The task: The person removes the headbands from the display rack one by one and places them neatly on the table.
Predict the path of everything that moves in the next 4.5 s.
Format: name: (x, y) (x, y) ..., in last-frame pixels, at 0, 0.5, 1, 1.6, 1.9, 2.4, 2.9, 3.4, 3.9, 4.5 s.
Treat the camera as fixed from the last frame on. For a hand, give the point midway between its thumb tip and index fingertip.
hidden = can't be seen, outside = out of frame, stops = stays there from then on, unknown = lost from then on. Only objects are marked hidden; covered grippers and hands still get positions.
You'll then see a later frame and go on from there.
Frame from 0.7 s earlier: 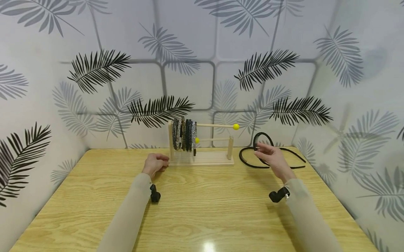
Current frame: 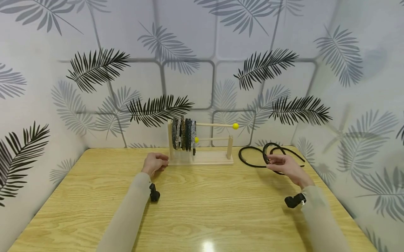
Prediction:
black toothed headband: (274, 157) (281, 167) (286, 173) (291, 177) (293, 179) (294, 179) stops
right hand: (263, 158) (271, 169) (277, 176) (280, 180) (283, 182) (283, 183) (282, 181) (281, 175) (269, 167) (252, 164)

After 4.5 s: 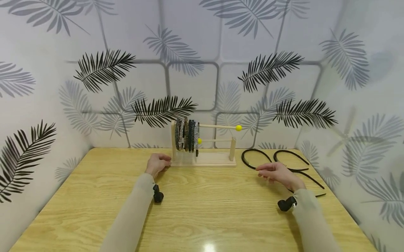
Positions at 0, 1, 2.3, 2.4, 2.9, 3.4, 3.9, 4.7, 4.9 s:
silver beaded headband: (198, 137) (198, 137) (198, 137) (198, 137) (198, 137) (198, 137) (198, 137) (206, 138) (208, 137)
right hand: (255, 167) (232, 164) (208, 155) (206, 153) (204, 145) (200, 137) (199, 134) (205, 135) (206, 134)

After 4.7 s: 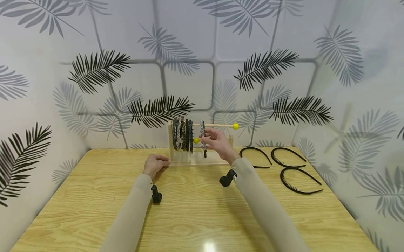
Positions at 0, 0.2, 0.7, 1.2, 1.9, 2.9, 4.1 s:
silver beaded headband: (204, 137) (205, 136) (212, 134) (219, 132) (228, 131) (246, 132) (251, 155)
right hand: (202, 134) (203, 134) (211, 132) (219, 132) (227, 131) (241, 134) (243, 157)

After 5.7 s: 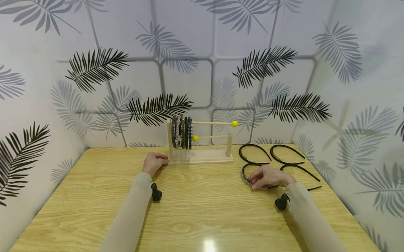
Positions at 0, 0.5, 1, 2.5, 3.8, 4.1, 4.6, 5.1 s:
right hand: (247, 180) (247, 180) (247, 181) (248, 174) (219, 159) (212, 158) (205, 153) (199, 143)

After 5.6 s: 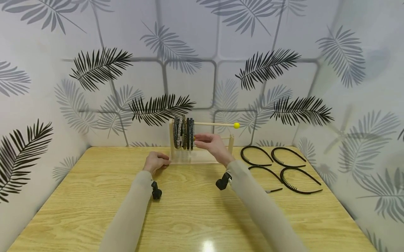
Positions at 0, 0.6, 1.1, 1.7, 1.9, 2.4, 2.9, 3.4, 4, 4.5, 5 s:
dark gray beaded headband: (192, 134) (191, 133) (195, 133) (201, 132) (204, 132) (216, 131) (225, 129) (230, 128) (239, 127) (247, 129) (249, 134)
right hand: (196, 138) (194, 136) (196, 135) (201, 134) (204, 133) (214, 131) (223, 129) (228, 128) (235, 128) (240, 130) (240, 134)

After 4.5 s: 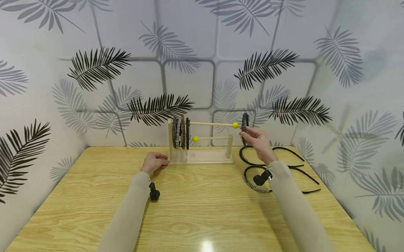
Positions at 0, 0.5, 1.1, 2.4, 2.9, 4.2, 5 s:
dark gray beaded headband: (246, 129) (248, 134) (249, 138) (245, 146) (236, 155) (216, 177) (219, 175)
right hand: (239, 130) (239, 134) (239, 139) (238, 149) (231, 160) (213, 185) (215, 182)

